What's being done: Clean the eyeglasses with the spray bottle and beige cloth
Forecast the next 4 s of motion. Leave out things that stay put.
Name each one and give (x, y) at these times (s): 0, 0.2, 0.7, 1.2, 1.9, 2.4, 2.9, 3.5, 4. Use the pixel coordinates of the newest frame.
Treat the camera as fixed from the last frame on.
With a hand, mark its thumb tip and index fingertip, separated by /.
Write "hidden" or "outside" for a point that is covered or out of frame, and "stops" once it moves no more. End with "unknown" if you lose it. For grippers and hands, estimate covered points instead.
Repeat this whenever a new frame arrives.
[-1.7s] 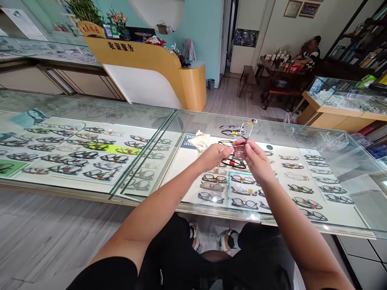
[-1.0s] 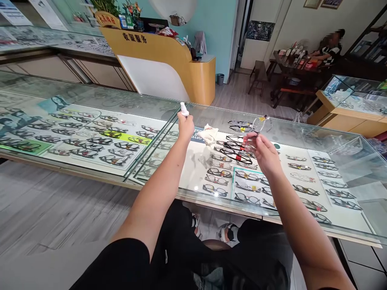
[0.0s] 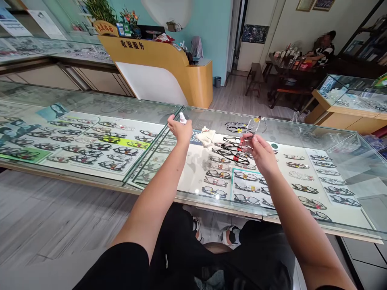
beige cleaning cloth: (207, 137) (207, 137) (207, 137) (208, 133) (206, 132) (204, 138) (205, 141) (210, 132) (224, 146)
left hand: (188, 123)/(176, 116) (202, 125)/(204, 120) (206, 141)/(212, 138) (206, 124)/(209, 125) (201, 117)/(203, 118) (208, 130)/(209, 120) (204, 143)/(198, 138) (202, 124)/(212, 123) (226, 136)/(224, 132)

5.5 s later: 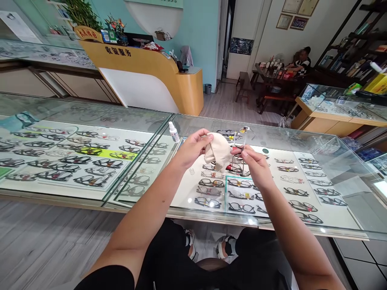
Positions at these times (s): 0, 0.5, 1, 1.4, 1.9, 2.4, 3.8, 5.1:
beige cleaning cloth: (218, 151) (226, 152) (227, 149) (234, 146) (238, 150) (232, 149) (228, 149) (225, 150)
thin-framed eyeglasses with yellow tag: (237, 147) (233, 158) (232, 158) stops
left hand: (218, 136)/(210, 141) (224, 139)/(226, 145) (232, 148)/(225, 144) (234, 151)/(230, 153) (235, 154)/(227, 156) (225, 141)/(227, 151) (225, 141)/(227, 148) (227, 146)/(228, 149)
right hand: (241, 151)/(230, 155) (235, 155)/(226, 163) (233, 159)/(223, 165) (232, 160)/(223, 168) (230, 161)/(222, 168) (230, 158)/(222, 165) stops

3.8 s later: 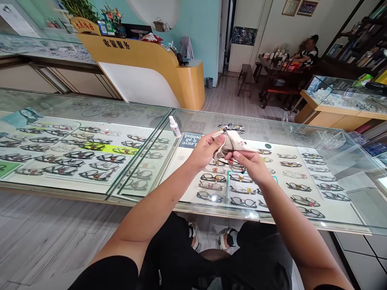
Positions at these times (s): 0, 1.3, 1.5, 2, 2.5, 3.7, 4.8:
beige cleaning cloth: (230, 143) (227, 144) (230, 143) (230, 142) (229, 143) (219, 123) (230, 145)
thin-framed eyeglasses with yellow tag: (232, 150) (233, 150) (233, 150) (233, 150) (231, 150) (244, 147) (222, 133)
left hand: (228, 135)/(229, 142) (229, 140)/(230, 144) (235, 152)/(232, 144) (232, 144)/(231, 143) (225, 133)/(227, 144) (231, 146)/(231, 134) (231, 137)/(222, 146)
right hand: (233, 153)/(225, 160) (234, 152)/(227, 160) (234, 152)/(226, 160) (235, 150)/(227, 158) (230, 152)/(223, 159) (249, 143)/(235, 151) (249, 141)/(249, 146)

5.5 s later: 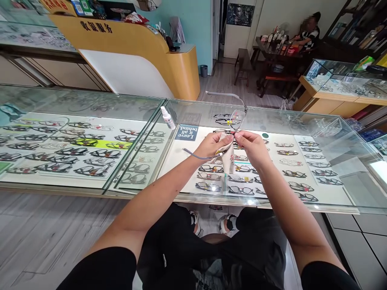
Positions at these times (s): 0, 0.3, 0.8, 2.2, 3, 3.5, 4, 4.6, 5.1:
beige cleaning cloth: (227, 155) (232, 154) (233, 148) (222, 134) (220, 140) (219, 141) (223, 138) (223, 138) (214, 139)
thin-framed eyeglasses with yellow tag: (231, 131) (232, 132) (233, 131) (240, 134) (225, 144) (227, 144) (230, 144) (229, 143) (222, 142)
left hand: (237, 137)/(227, 146) (239, 143)/(233, 146) (238, 141)/(237, 137) (220, 123)/(220, 132) (230, 134)/(225, 137) (230, 139)/(225, 135) (228, 134)/(224, 133) (227, 133)/(224, 133) (222, 124)/(221, 135)
right hand: (234, 134)/(234, 140) (235, 134)/(232, 134) (236, 131)/(233, 134) (241, 130)/(237, 135) (224, 144)/(225, 149) (227, 142)/(228, 148) (231, 137)/(230, 144) (231, 136)/(230, 144) (228, 142)/(224, 145)

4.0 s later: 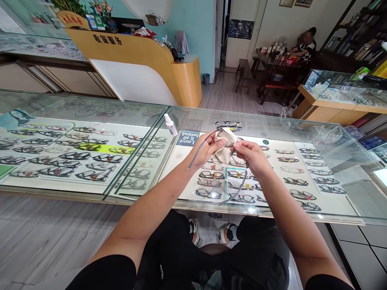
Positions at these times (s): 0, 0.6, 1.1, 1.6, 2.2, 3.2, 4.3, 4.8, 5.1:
beige cleaning cloth: (224, 145) (224, 145) (215, 146) (218, 142) (221, 136) (230, 151) (217, 138) (192, 133) (186, 152)
thin-framed eyeglasses with yellow tag: (231, 151) (231, 150) (223, 149) (218, 153) (256, 120) (246, 132) (254, 128) (250, 129) (239, 131)
left hand: (229, 142)/(225, 141) (229, 140)/(226, 140) (224, 132)/(223, 142) unknown
right hand: (232, 145)/(232, 151) (233, 144)/(231, 151) (229, 149)/(226, 152) (227, 157)/(218, 158) (249, 139)/(249, 140) (238, 144)/(240, 146) (249, 136)/(249, 141) (252, 136)/(250, 139) (252, 139)/(251, 145)

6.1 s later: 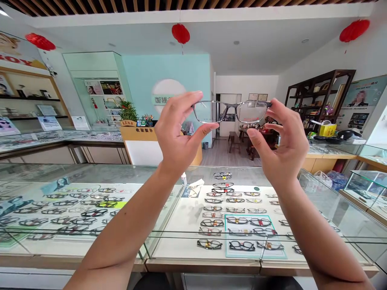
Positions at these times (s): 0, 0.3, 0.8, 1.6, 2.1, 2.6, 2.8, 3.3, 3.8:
thin-framed eyeglasses with yellow tag: (230, 111) (236, 107) (229, 122) (227, 218) (227, 229) (223, 209) (219, 209) (225, 174) (221, 178)
left hand: (219, 133)/(203, 97) (222, 132)/(204, 89) (215, 139)/(202, 107) (221, 226)/(215, 207) (214, 230)/(222, 217) (214, 215)/(229, 220) (214, 211)/(227, 218) (216, 213)/(216, 224) (198, 214)/(190, 226)
right hand: (252, 134)/(269, 99) (259, 130)/(278, 95) (248, 142)/(263, 112) (252, 209)/(245, 210) (236, 241)/(230, 219) (223, 217)/(221, 209) (222, 212)/(219, 208) (225, 174)/(226, 176) (225, 178)/(225, 180)

